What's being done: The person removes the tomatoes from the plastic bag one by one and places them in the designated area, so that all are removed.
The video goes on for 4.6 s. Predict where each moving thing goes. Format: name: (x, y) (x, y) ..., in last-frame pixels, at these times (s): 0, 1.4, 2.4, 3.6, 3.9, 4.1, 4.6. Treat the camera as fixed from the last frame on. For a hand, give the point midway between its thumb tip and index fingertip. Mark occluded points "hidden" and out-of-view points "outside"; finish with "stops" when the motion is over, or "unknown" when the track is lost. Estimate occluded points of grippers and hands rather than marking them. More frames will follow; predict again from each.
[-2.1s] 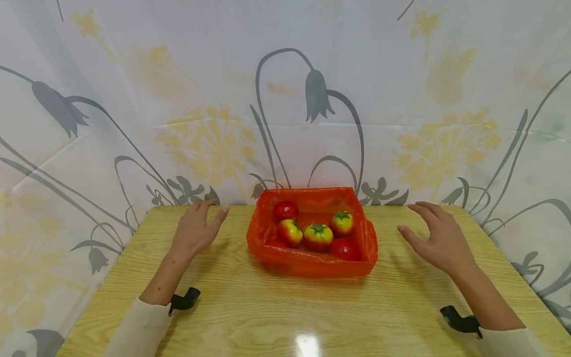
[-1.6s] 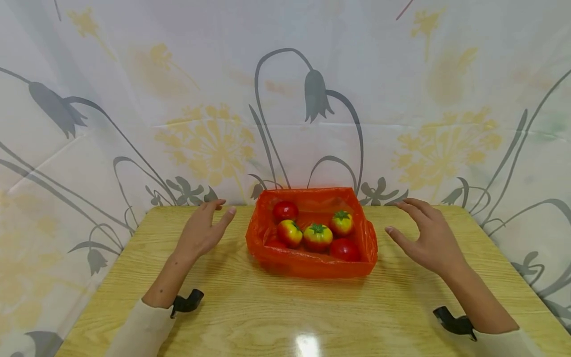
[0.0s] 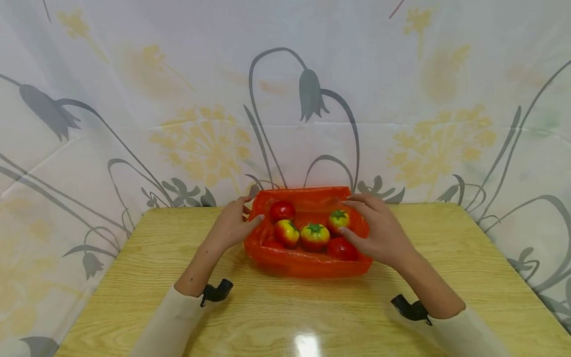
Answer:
red tomato: (342, 249) (342, 247) (340, 249) (344, 230) (348, 223) (351, 219) (359, 209)
right hand: (343, 217) (337, 249) (336, 250) (341, 232) (345, 225) (348, 221) (356, 211)

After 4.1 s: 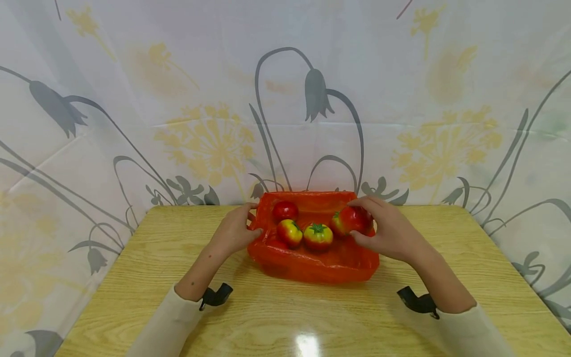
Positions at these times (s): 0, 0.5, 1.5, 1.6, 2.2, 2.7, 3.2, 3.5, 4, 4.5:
red tomato: (355, 219) (363, 210) (377, 202) (379, 201) (385, 200) (388, 202) (389, 205) (389, 207) (391, 211) (392, 213)
right hand: (351, 221) (360, 212) (374, 201) (376, 200) (380, 198) (384, 200) (386, 203) (385, 205) (388, 209) (388, 211)

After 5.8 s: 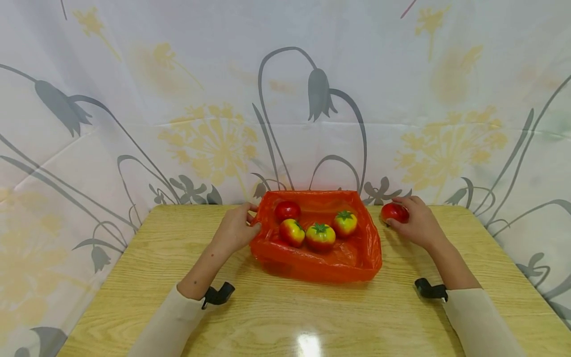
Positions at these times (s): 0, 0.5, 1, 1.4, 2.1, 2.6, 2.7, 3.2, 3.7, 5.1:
right hand: (392, 211) (390, 206) (387, 203) (383, 202) (370, 204) (358, 211) (355, 213) (344, 221) (337, 222) (339, 227)

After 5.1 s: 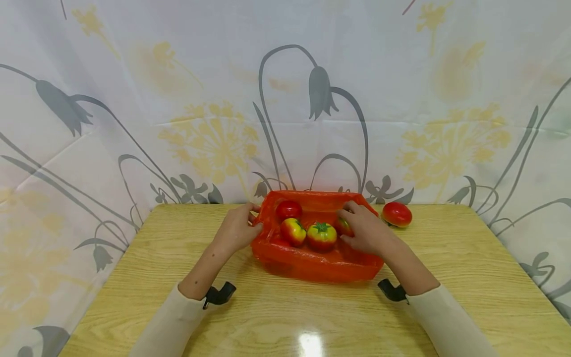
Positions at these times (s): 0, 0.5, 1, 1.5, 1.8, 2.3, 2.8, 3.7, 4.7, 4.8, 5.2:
yellow-red tomato with green stem: (346, 224) (346, 225) (346, 226) (347, 221) (349, 217) (355, 211) (363, 206) (380, 200) (401, 196) (404, 196) (412, 197)
right hand: (340, 226) (342, 227) (343, 227) (344, 223) (345, 220) (352, 212) (361, 207) (378, 201) (397, 197) (400, 196) (408, 195)

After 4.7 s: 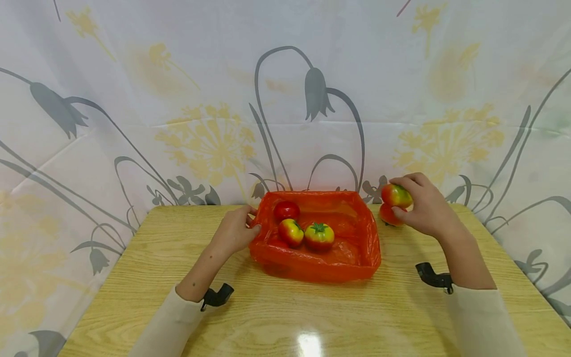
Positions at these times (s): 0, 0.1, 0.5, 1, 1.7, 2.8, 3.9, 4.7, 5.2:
yellow-red tomato with green stem: (397, 195) (400, 195) (409, 197) (416, 198) (421, 203) (423, 211) stops
right hand: (394, 196) (397, 195) (405, 195) (412, 198) (418, 203) (419, 210) (417, 213) (415, 207) (409, 197)

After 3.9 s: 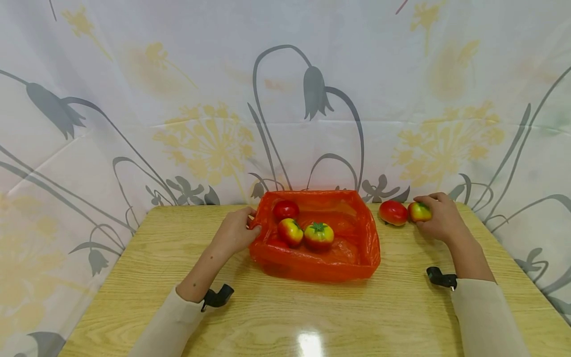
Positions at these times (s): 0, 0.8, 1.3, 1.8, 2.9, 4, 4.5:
right hand: (417, 212) (415, 206) (408, 196) (398, 191) (363, 199) (325, 225) (319, 232)

